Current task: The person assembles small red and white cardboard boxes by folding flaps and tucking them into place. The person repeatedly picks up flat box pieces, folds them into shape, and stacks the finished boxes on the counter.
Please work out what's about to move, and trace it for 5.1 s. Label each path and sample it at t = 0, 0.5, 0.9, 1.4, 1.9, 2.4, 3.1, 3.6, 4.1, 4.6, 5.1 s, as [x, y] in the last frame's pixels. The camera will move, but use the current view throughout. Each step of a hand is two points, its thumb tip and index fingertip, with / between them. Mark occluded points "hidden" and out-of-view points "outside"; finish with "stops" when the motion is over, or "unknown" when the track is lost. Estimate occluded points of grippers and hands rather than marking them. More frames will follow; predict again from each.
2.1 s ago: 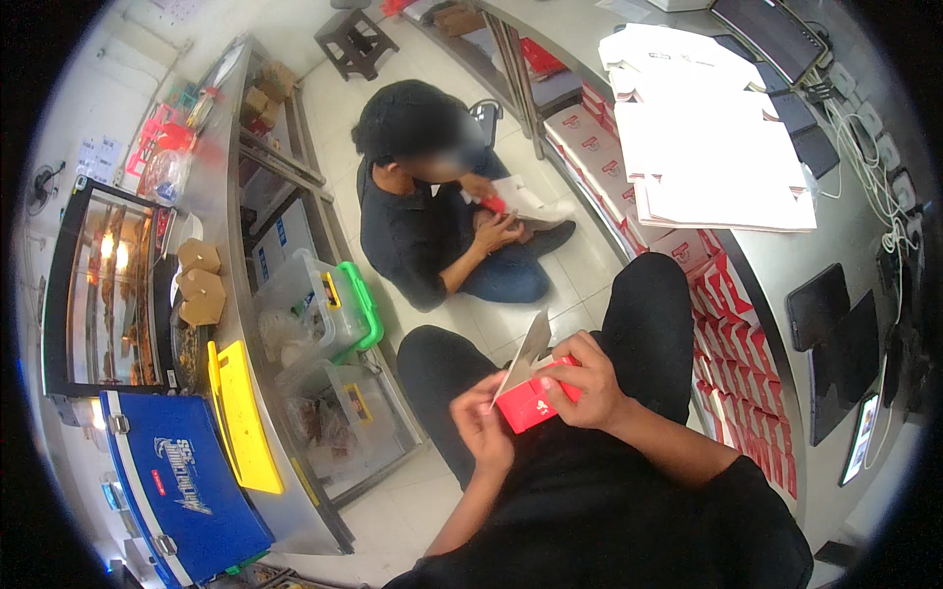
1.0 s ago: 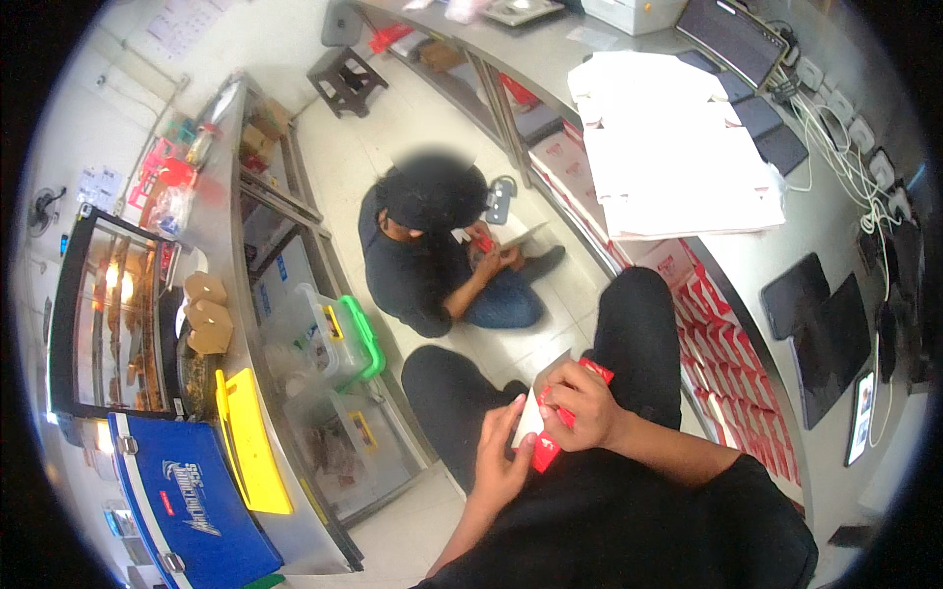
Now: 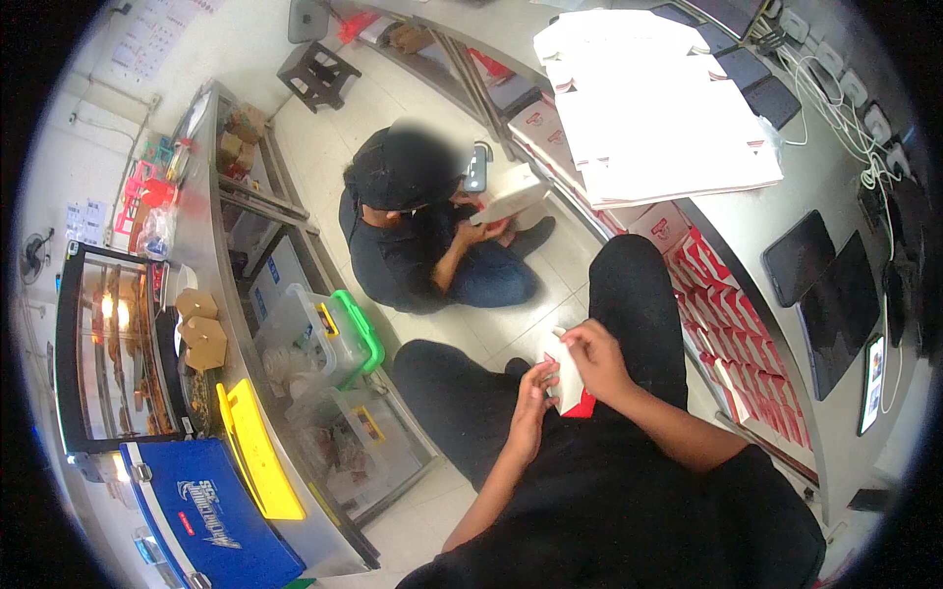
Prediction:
red and white cardboard box: [569, 377] [576, 348] [555, 340] [508, 353] [510, 365] [490, 368] [548, 418] [538, 378] [573, 254] hidden hidden
left hand: [546, 385]/[551, 361] [592, 395]/[551, 350] [553, 362]/[519, 343] [445, 369]/[464, 351] [445, 376]/[461, 352] [435, 403]/[429, 379] [517, 432]/[506, 406] [432, 401]/[455, 364] [556, 273]/[527, 257] [660, 239]/[646, 225] [580, 216]/[589, 210]
right hand: [569, 342]/[563, 340] [567, 332]/[564, 339] [575, 320]/[571, 324] [574, 319]/[541, 301] [543, 369]/[549, 313] [544, 376]/[548, 313] [584, 412]/[569, 372] [585, 397]/[573, 357] [647, 329]/[670, 285] [654, 352]/[651, 323] [658, 352]/[655, 322]

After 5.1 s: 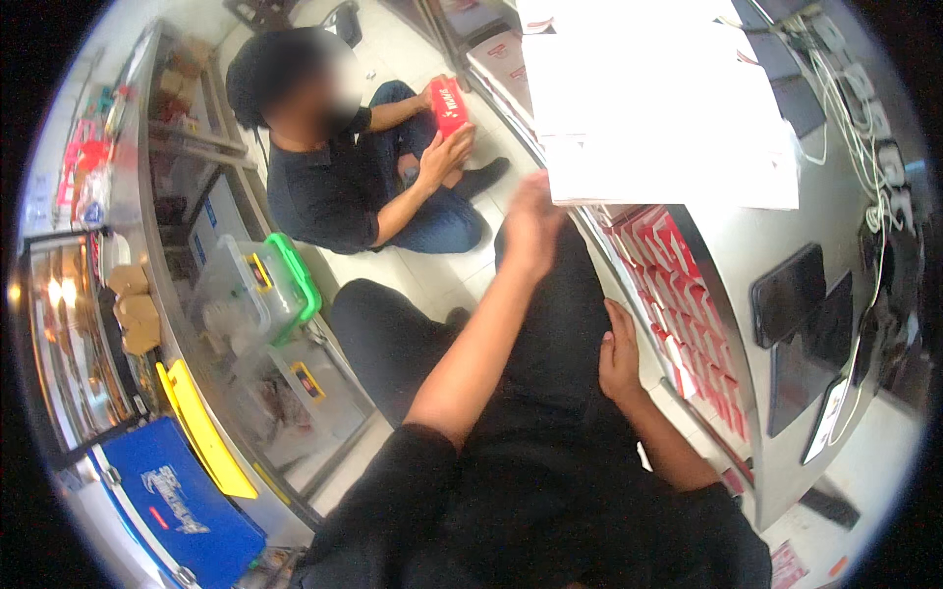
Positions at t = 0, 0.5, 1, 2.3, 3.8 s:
red and white cardboard box: [656, 100] [660, 56] [684, 57] outside [397, 380]
left hand: [535, 178]/[546, 170] [654, 176]/[658, 125] [669, 131]/[660, 109] outside [405, 384]/[431, 370]
right hand: [609, 335]/[609, 302] [601, 331]/[605, 302] [600, 332]/[604, 304] [588, 348]/[599, 321] [465, 431]/[429, 405]

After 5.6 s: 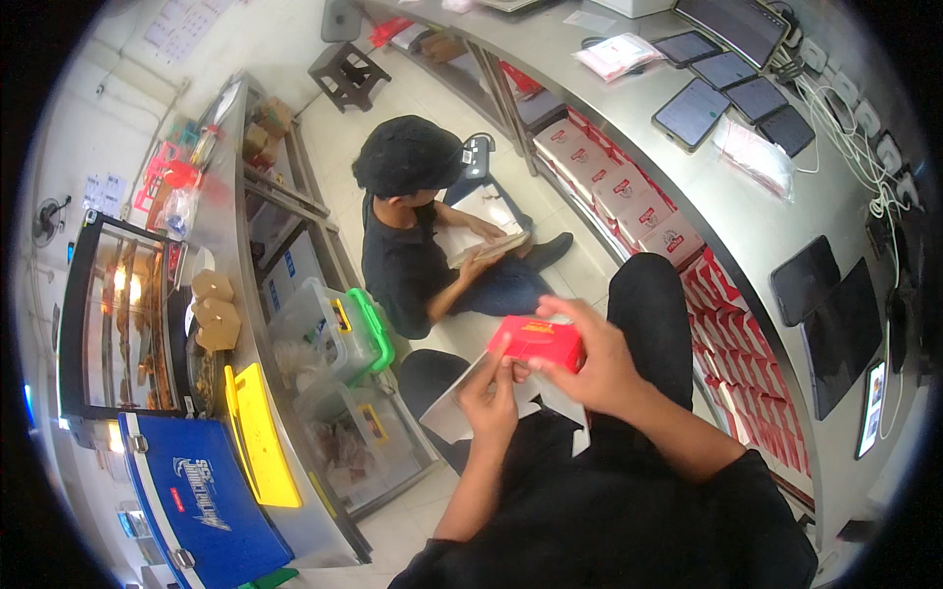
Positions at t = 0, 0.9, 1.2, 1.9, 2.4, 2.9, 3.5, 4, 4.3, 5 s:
red and white cardboard box: [519, 368] [556, 359] [553, 353] [508, 369] [522, 346] [552, 369] [541, 372] [554, 391] [558, 407] [552, 410]
left hand: [509, 358]/[508, 337] [542, 403]/[551, 402] [534, 391]/[543, 389] [523, 398]/[527, 389] [466, 393]/[460, 368] [544, 403]/[538, 383] [530, 391]/[522, 371] [497, 410]/[506, 398] [554, 439]/[563, 407] [546, 427]/[535, 394]
right hand: [538, 362]/[547, 299] [572, 382]/[568, 370] [551, 399]/[550, 387] [546, 389]/[549, 381] [555, 384]/[548, 342] [548, 399]/[539, 378] [555, 397]/[545, 377] [564, 387]/[560, 375] [556, 396]/[562, 385] [553, 403]/[556, 396]

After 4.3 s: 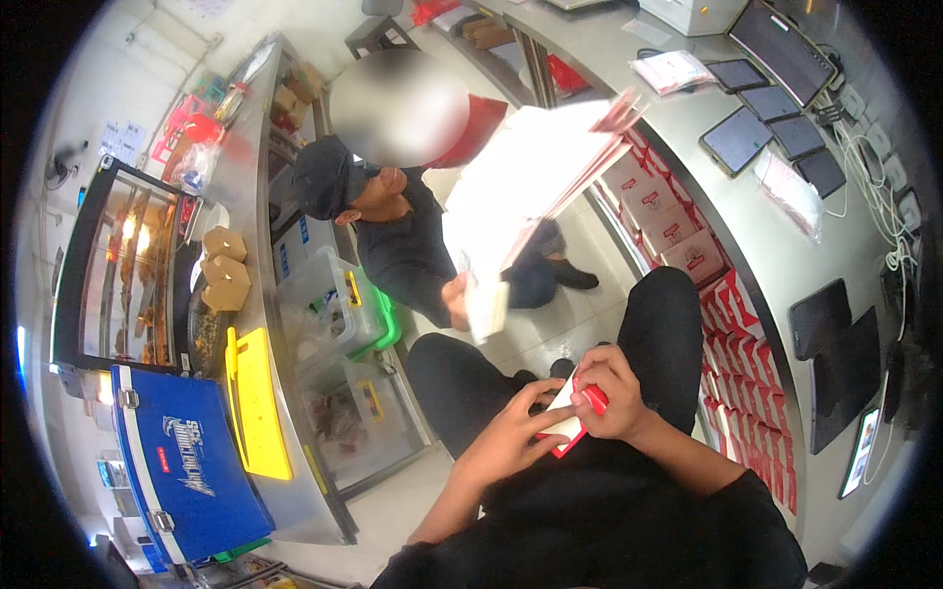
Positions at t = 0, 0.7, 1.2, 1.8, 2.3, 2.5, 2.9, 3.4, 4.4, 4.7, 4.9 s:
red and white cardboard box: [572, 409] [566, 411] [569, 399] [514, 397] [508, 381] [503, 380] [489, 382] [483, 370] [584, 421] [596, 416] [597, 420]
left hand: [563, 441]/[577, 409] [556, 427]/[550, 394] [558, 423]/[532, 395] [464, 391]/[479, 375] [451, 390]/[465, 374] [445, 392]/[459, 373] [432, 402]/[441, 378] [428, 395]/[439, 374] [533, 436]/[534, 402] [552, 425]/[545, 382] [561, 428]/[550, 386]
right hand: [572, 398]/[579, 387] [569, 405]/[573, 398] [558, 397]/[566, 373] [556, 434]/[544, 367] [550, 387]/[569, 339] [539, 395]/[564, 343] [531, 374]/[545, 337] [518, 368]/[534, 319] [629, 437]/[634, 372] [631, 431]/[629, 374] [634, 433]/[633, 382]

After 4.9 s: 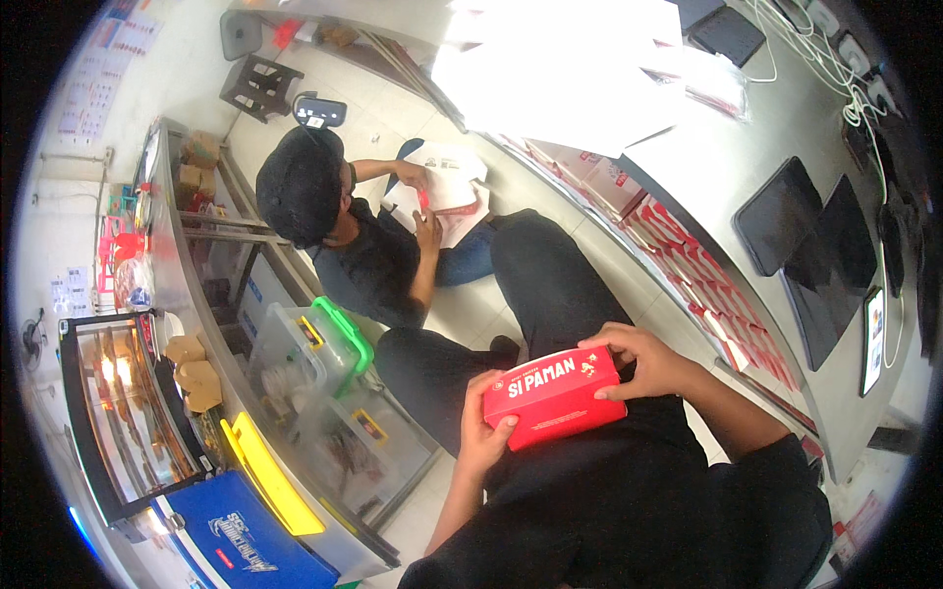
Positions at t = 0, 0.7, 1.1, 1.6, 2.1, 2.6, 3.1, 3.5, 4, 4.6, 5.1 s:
red and white cardboard box: [554, 395] [527, 349] [539, 212] hidden hidden hidden hidden hidden hidden hidden hidden
red and white cardboard box: [567, 71] [567, 71] [567, 71] [567, 71] [567, 71] [553, 32] [552, 15] outside [528, 351] [430, 370] [461, 394]
left hand: [519, 416]/[497, 373] [457, 321]/[499, 324] [502, 225]/[487, 222] [591, 179]/[575, 170] [569, 187]/[558, 96] [561, 123]/[567, 97] [556, 94]/[558, 88] outside [421, 446]/[432, 442] [368, 455]/[373, 425] [441, 430]/[435, 404]
right hand: [598, 397]/[579, 343] [592, 360]/[573, 333] [577, 338]/[595, 280] [568, 341]/[585, 282] [572, 333]/[594, 276] [583, 321]/[602, 266] [581, 318]/[601, 263] [593, 306]/[606, 260] [683, 217]/[587, 213] [506, 331]/[493, 306] [527, 434]/[497, 429]

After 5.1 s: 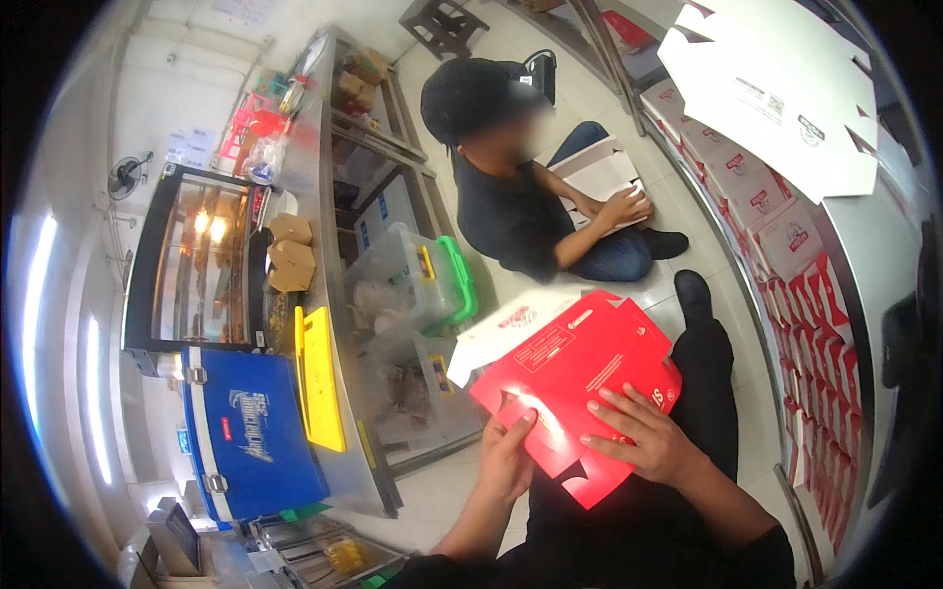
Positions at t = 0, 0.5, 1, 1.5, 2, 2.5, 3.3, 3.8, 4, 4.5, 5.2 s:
red and white cardboard box: [567, 383] [544, 554] [492, 582] [456, 522] [460, 510] [536, 511] [616, 454] [601, 423] [592, 456] [562, 473] [559, 482]
left hand: [527, 411]/[531, 383] [581, 516]/[593, 499] [546, 571]/[578, 563] [517, 582]/[534, 585] [522, 571]/[548, 567] [588, 483]/[599, 469] [642, 489]/[673, 460] [616, 470]/[629, 454] [600, 466]/[617, 455] [587, 475]/[598, 461] [573, 492]/[573, 475]
right hand: [607, 452]/[583, 434] [608, 542]/[606, 522] outside/[549, 580] outside/[534, 567] [508, 588]/[523, 536] [592, 510]/[617, 455] [677, 356]/[682, 336] [645, 483]/[638, 469] [636, 504]/[632, 497] [614, 493]/[607, 489] [633, 487]/[628, 478]

